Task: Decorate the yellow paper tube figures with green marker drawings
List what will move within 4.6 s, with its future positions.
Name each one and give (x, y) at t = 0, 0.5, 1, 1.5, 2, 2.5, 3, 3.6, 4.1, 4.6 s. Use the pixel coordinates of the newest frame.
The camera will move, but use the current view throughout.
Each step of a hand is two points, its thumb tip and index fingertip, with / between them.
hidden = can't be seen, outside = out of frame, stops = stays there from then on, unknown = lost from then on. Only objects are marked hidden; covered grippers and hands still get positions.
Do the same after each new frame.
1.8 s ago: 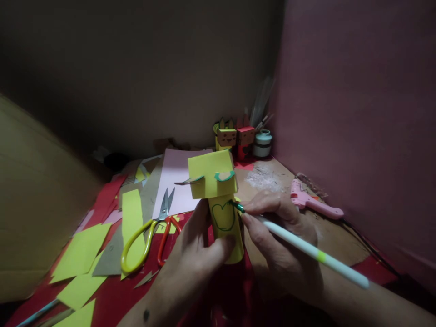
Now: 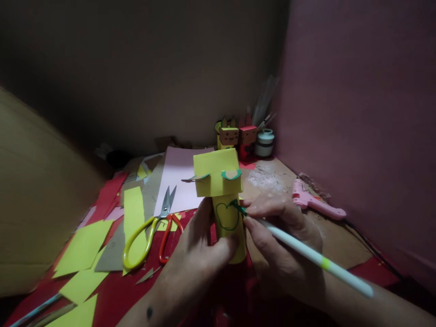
white marker with green tip: (302, 249) (301, 252) (300, 251) (302, 248) (302, 249) (306, 249) (305, 250) (307, 249) (294, 221) (303, 237)
left hand: (241, 226)/(239, 199) (245, 228)/(241, 196) (246, 227)/(241, 197) (249, 224)/(240, 196) (248, 223)/(240, 195) (247, 222)/(241, 195) (248, 224)/(241, 196) (245, 228)/(244, 199) (238, 216)/(239, 191) (247, 223)/(249, 193)
right hand: (245, 221)/(250, 223) (241, 226)/(245, 230) (241, 225)/(246, 228) (244, 225)/(248, 225) (243, 226)/(248, 226) (245, 221)/(250, 221) (244, 226)/(249, 225) (248, 224)/(252, 223) (240, 206)/(239, 204) (250, 215)/(249, 216)

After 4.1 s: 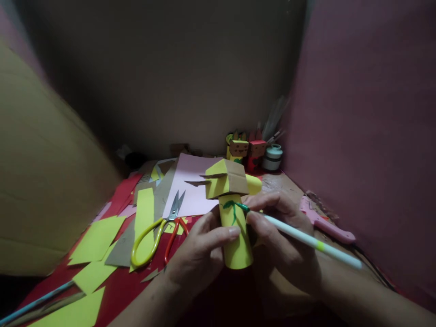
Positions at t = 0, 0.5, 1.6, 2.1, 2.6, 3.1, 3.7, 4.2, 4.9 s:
white marker with green tip: (298, 234) (307, 250) (299, 246) (298, 244) (298, 244) (299, 246) stops
left hand: (245, 225)/(247, 201) (253, 232)/(256, 204) (253, 234)/(256, 207) (253, 234)/(255, 208) (254, 235)/(254, 209) (252, 236)/(255, 206) (254, 237)/(255, 206) (253, 236)/(254, 209) (252, 239)/(256, 210)
right hand: (248, 215)/(248, 213) (257, 225)/(256, 225) (252, 224)/(251, 224) (253, 223)/(252, 223) (254, 224)/(253, 226) (252, 225)/(251, 228) (250, 224)/(251, 228) (249, 227)/(252, 231) (248, 228)/(250, 233)

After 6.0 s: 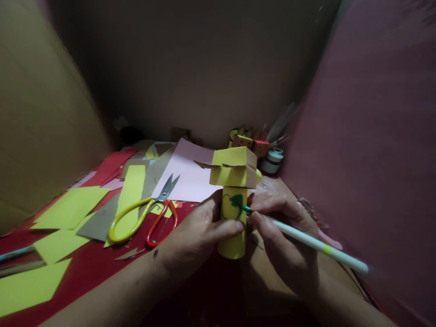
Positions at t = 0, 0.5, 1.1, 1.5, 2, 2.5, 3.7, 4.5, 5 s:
yellow paper tube figure with box head: (234, 198) (235, 197) (235, 197) (234, 197) (234, 198) (234, 197) (236, 198) (237, 196) (231, 187)
white marker with green tip: (305, 238) (307, 240) (306, 235) (306, 235) (307, 237) (306, 236) (307, 237) (309, 229) (308, 229)
left hand: (249, 227)/(254, 197) (251, 221)/(253, 196) (253, 221)/(252, 200) (251, 223)/(253, 202) (252, 222)/(252, 202) (250, 220)/(253, 202) (251, 224)/(256, 205) (239, 189)/(255, 194) (237, 185)/(252, 187)

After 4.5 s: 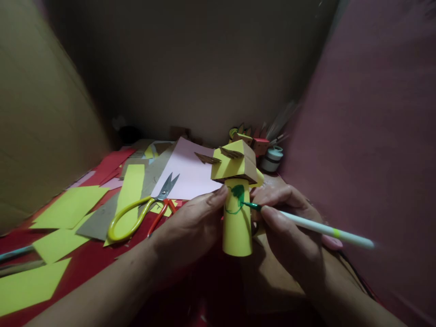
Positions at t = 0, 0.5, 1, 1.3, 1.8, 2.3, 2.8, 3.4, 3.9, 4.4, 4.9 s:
yellow paper tube figure with box head: (236, 193) (231, 183) (231, 184) stops
white marker with green tip: (309, 224) (309, 224) (308, 225) (307, 226) (306, 231) (307, 230) (308, 234) (307, 231) (306, 230) (307, 232) (306, 234)
left hand: (238, 186)/(255, 190) (236, 182)/(252, 184) (240, 186)/(245, 186) (241, 186)/(246, 184) (239, 185)/(249, 185) (249, 186)/(250, 187) (247, 187)/(245, 187) (250, 196)/(247, 191) (247, 192)/(248, 189) (245, 189)/(248, 190) (243, 186)/(251, 189)
right hand: (259, 209)/(263, 210) (258, 210)/(262, 209) (255, 207)/(257, 209) (254, 207)/(256, 208) (250, 211)/(253, 213) (252, 209)/(254, 210) (250, 213)/(253, 215) (252, 208)/(254, 206) (251, 208)/(254, 208) (252, 209)/(253, 210) (249, 216)/(253, 221)

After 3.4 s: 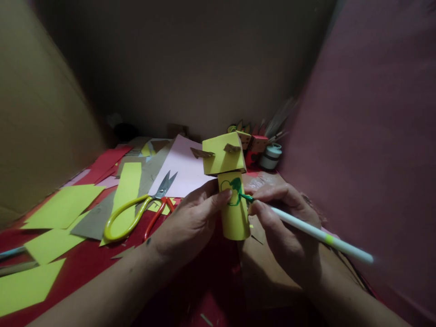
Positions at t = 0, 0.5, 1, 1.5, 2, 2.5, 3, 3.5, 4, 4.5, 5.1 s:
left hand: (249, 192)/(247, 188) (247, 189)/(247, 185) (245, 186)/(247, 186) (242, 182)/(250, 185) (241, 182)/(251, 185) (239, 185)/(248, 183) stops
right hand: (252, 205)/(254, 202) (251, 205)/(254, 204) (251, 205)/(253, 207) (248, 212)/(253, 217) (249, 209)/(253, 215) (252, 204)/(254, 202) (251, 208)/(254, 215) (252, 207)/(254, 208) (251, 203)/(253, 204) (248, 210)/(253, 219) (250, 208)/(254, 215)

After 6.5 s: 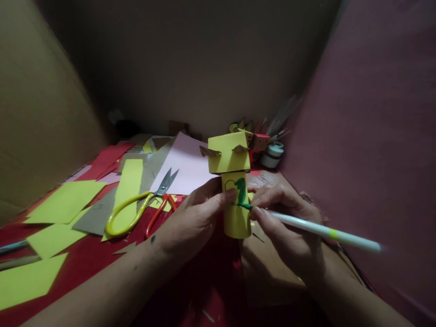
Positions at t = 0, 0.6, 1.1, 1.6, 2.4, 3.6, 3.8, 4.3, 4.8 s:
right hand: (248, 208)/(255, 216) (252, 204)/(256, 205) (254, 202)/(256, 202) (252, 203)/(255, 204) (250, 204)/(253, 208) (249, 208)/(255, 215) (249, 208)/(253, 215) (252, 207)/(255, 214) (254, 209)/(258, 214)

